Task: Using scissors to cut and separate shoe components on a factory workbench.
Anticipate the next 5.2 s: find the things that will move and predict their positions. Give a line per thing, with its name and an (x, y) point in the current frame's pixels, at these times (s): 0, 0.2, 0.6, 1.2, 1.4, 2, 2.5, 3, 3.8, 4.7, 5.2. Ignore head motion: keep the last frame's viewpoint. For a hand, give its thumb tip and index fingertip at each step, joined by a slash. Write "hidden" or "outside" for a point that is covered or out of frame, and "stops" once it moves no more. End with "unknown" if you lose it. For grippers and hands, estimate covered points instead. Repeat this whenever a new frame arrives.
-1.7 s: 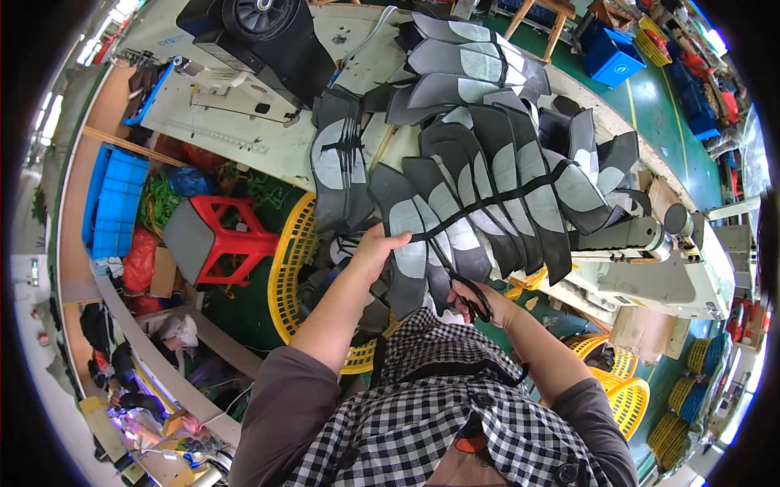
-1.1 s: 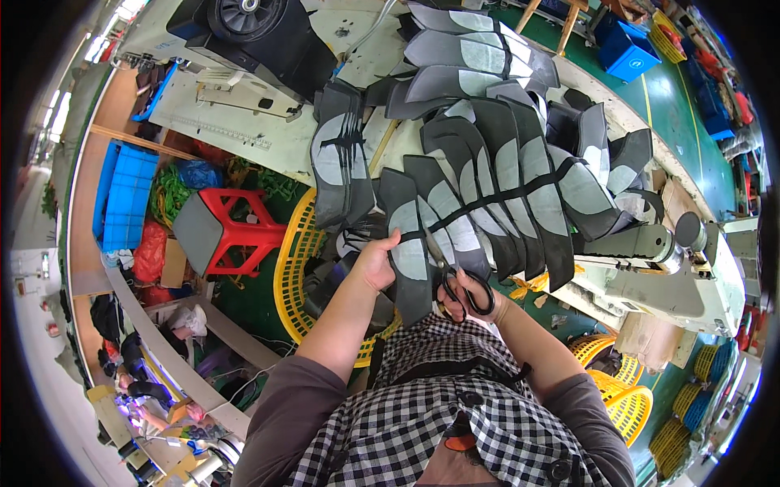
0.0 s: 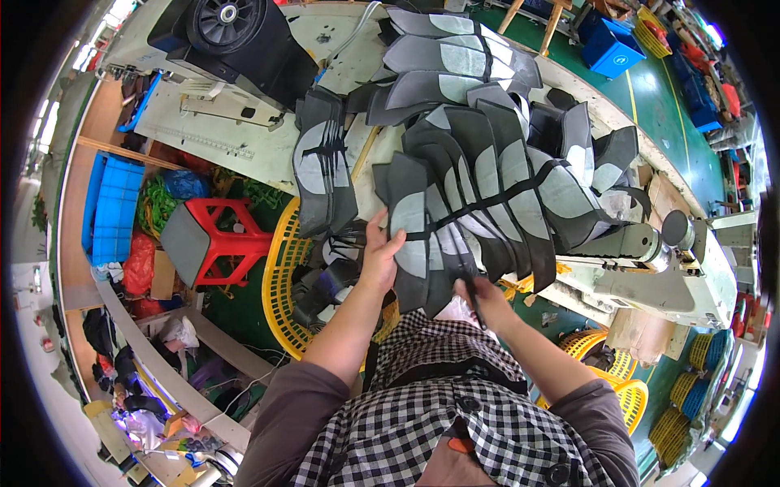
black-handled scissors: (469, 285) (478, 271) (454, 270) (487, 274) (471, 264) (515, 279) (497, 268) (510, 261) (521, 298) (533, 287) (505, 286)
bunch of gray-black shoe pieces: (463, 214) (468, 207) (458, 209) (457, 207) (455, 216) (480, 204) (458, 219) (467, 217) (453, 213) (485, 235) (459, 233)
left hand: (403, 229)/(392, 211) (429, 218)/(398, 208) (407, 223)/(416, 218) (408, 219)/(412, 199) (414, 226)/(419, 204) (441, 213)/(447, 193) (422, 227)/(441, 204) (442, 217)/(447, 192) (433, 213)/(444, 192) (450, 240)/(471, 225) (431, 226)/(446, 218)
right hand: (457, 283)/(468, 295) (466, 266)/(482, 274) (459, 258)/(451, 287) (480, 273)/(479, 294) (476, 259)/(462, 287) (510, 273)/(503, 293) (495, 268)/(489, 292) (509, 259)/(493, 288) (530, 285)/(500, 320) (526, 283)/(520, 310) (511, 284)/(493, 315)

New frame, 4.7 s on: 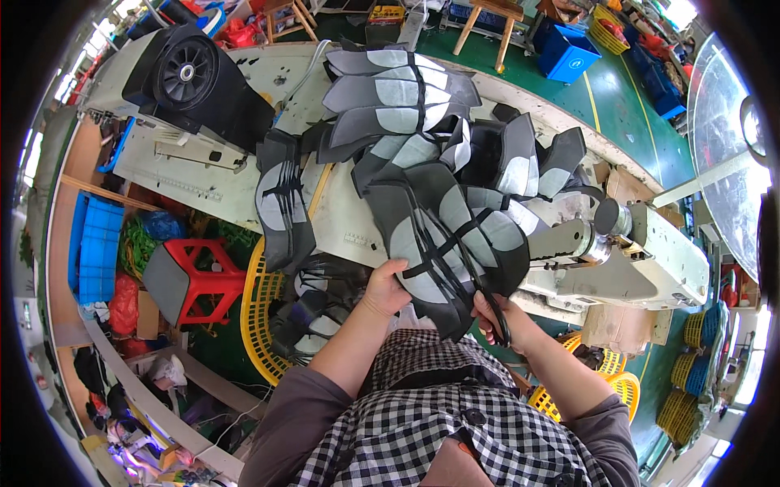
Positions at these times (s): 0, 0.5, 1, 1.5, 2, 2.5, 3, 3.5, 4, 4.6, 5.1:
black-handled scissors: (486, 296) (458, 299) (493, 297) (501, 294) (478, 284) (505, 275) (492, 273) (479, 312) (489, 334) (515, 343) (541, 317)
bunch of gray-black shoe pieces: (435, 253) (411, 253) (418, 259) (447, 258) (436, 258) (445, 255) (439, 257) (285, 195) (280, 181) (269, 191) (269, 191)
bunch of gray-black shoe pieces: (518, 164) (518, 164) (518, 164) (518, 164) (518, 164) (518, 164) (518, 164) (518, 164) (518, 164) (521, 186) (542, 167)
left hand: (402, 261)/(422, 245) (382, 250)/(398, 241) (389, 257)/(410, 242) (434, 254)/(441, 246) (412, 244)/(434, 240) (428, 244)/(444, 240) (435, 256)/(444, 245) (260, 200)/(264, 176) (283, 178)/(269, 172) (504, 196)/(495, 207) (519, 185)/(508, 173)
right hand: (477, 294)/(477, 320) (462, 296)/(451, 327) (501, 287)/(485, 323) (498, 283)/(498, 316) (481, 278)/(474, 309) (492, 269)/(499, 294) (488, 268)/(486, 295) (476, 321)/(477, 335) (479, 345)/(487, 352) (502, 359)/(508, 363) (530, 322)/(528, 334)

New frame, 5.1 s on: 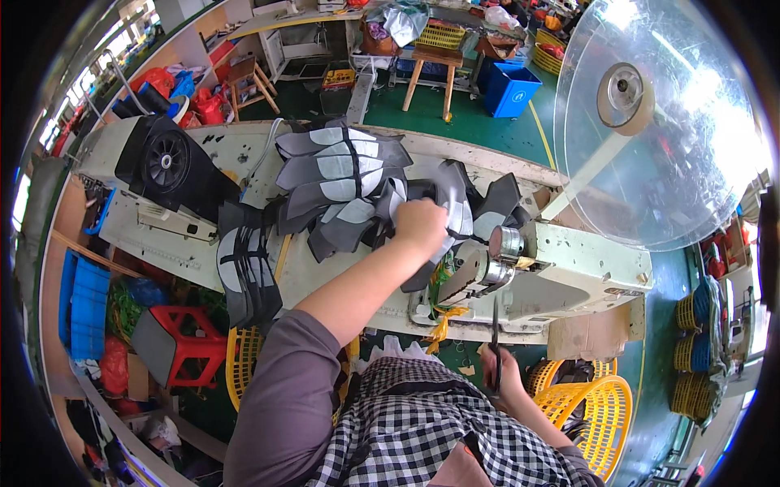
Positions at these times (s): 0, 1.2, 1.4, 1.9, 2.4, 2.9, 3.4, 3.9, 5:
black-handled scissors: (495, 343) (424, 210) (483, 219) (487, 351) (386, 356) (376, 358) (389, 354) (380, 350) (392, 356)
bunch of gray-black shoe pieces: (445, 213) (373, 248) (382, 257) (357, 273) (338, 291) (322, 310) (323, 313) (316, 319) (305, 334)
left hand: (448, 230)/(437, 222) (353, 297)/(347, 284) (353, 311)/(349, 299) (333, 299)/(333, 283) (319, 340)/(321, 333) (326, 351)/(331, 344) (329, 347)/(325, 338) (314, 349)/(323, 344) (318, 369)/(312, 355)
right hand: (484, 349)/(486, 360) (429, 223)/(421, 208) (477, 249)/(482, 236) (479, 369)/(487, 361) (383, 363)/(390, 375) (372, 357)/(385, 382) (382, 355)/(401, 373) (378, 344)/(396, 371) (384, 357)/(404, 371)

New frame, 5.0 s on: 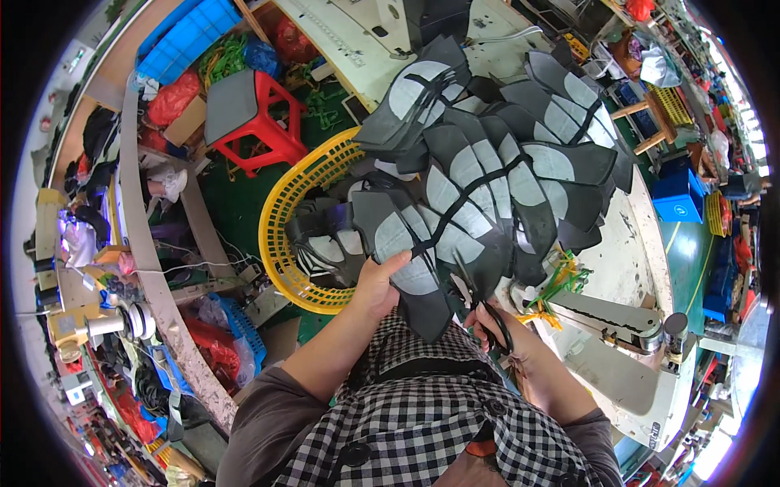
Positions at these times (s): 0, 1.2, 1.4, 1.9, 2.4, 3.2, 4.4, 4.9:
black-handled scissors: (480, 307) (458, 260) (484, 270) (476, 267) (497, 242) (549, 233) (479, 260) (498, 258)
bunch of gray-black shoe pieces: (448, 219) (446, 220) (446, 221) (443, 224) (459, 216) (503, 189) (460, 203) (451, 199)
left hand: (408, 256)/(408, 236) (397, 240)/(413, 234) (409, 251)/(422, 237) (409, 225)/(420, 221) (436, 253)/(435, 230) (474, 185)/(476, 179) (440, 196)/(457, 197) (429, 189)/(442, 176)
right hand: (479, 303)/(470, 326) (468, 255)/(457, 290) (478, 263)/(471, 289) (481, 265)/(468, 297) (489, 233)/(482, 256) (550, 226)/(527, 240) (480, 250)/(462, 276) (504, 251)/(478, 284)

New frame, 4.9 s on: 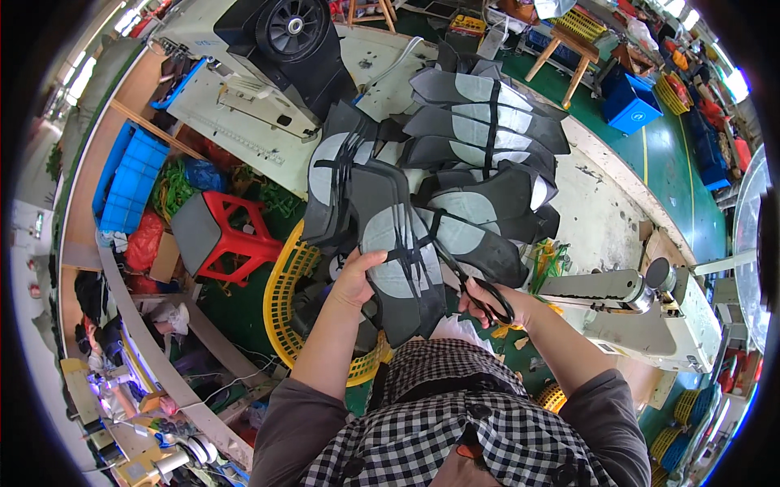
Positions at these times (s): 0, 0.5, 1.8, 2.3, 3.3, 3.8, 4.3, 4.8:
black-handled scissors: (469, 284) (486, 235) (464, 316) (466, 265) (501, 292) (453, 274) (469, 326) (464, 321)
bunch of gray-black shoe pieces: (408, 250) (421, 257) (401, 270) (391, 218) (319, 160) stops
bunch of gray-black shoe pieces: hidden hidden (498, 218) (498, 218) (490, 217) (460, 252) (446, 266) (444, 270)
left hand: (382, 255)/(391, 234) (398, 263)/(415, 247) (385, 283)/(396, 247) (382, 241)/(365, 187) (466, 249)/(460, 192) (431, 294)/(422, 286) (410, 286)/(412, 282) (410, 289)/(416, 282)
right hand: (469, 277)/(464, 312) (478, 236)/(477, 266) (455, 301)/(449, 325) (461, 268)/(461, 286) (485, 296)/(483, 294) (453, 297)/(469, 274) (466, 325)/(465, 346) (465, 316)/(462, 344)

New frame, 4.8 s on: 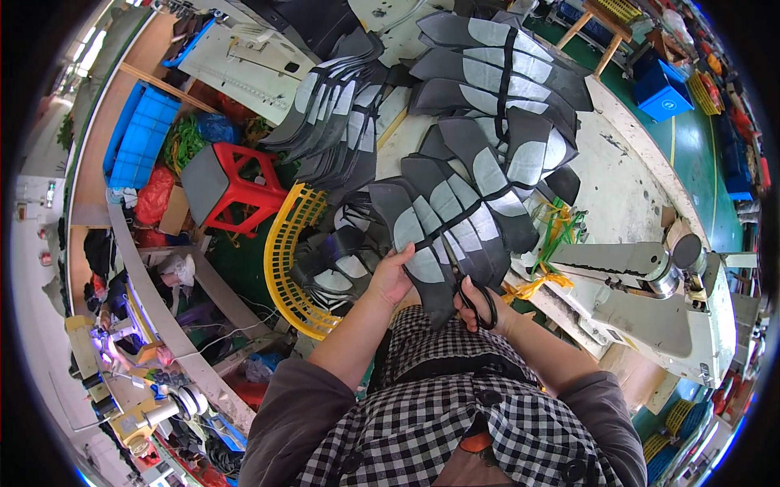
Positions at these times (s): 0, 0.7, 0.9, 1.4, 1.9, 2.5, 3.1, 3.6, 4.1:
black-handled scissors: (464, 282) (481, 275) (500, 274) (480, 264) (472, 257) (501, 257) (525, 255) (502, 244) (521, 253)
bunch of gray-black shoe pieces: (448, 225) (453, 221) (459, 214) (457, 206) (451, 211) (454, 209) (483, 193) (470, 196) (495, 186)
left hand: (410, 243)/(418, 237) (421, 234)/(412, 218) (433, 220)/(411, 213) (423, 209)/(434, 213) (420, 211)/(432, 216) (439, 218)/(440, 211) (481, 198)/(474, 192) (452, 180)/(462, 186) (496, 210)/(489, 186)
right hand: (466, 277)/(461, 309) (477, 269)/(473, 298) (495, 263)/(496, 293) (490, 258)/(469, 294) (476, 250)/(466, 284) (488, 247)/(493, 275) (519, 247)/(511, 277) (511, 243)/(489, 271) (518, 251)/(503, 276)

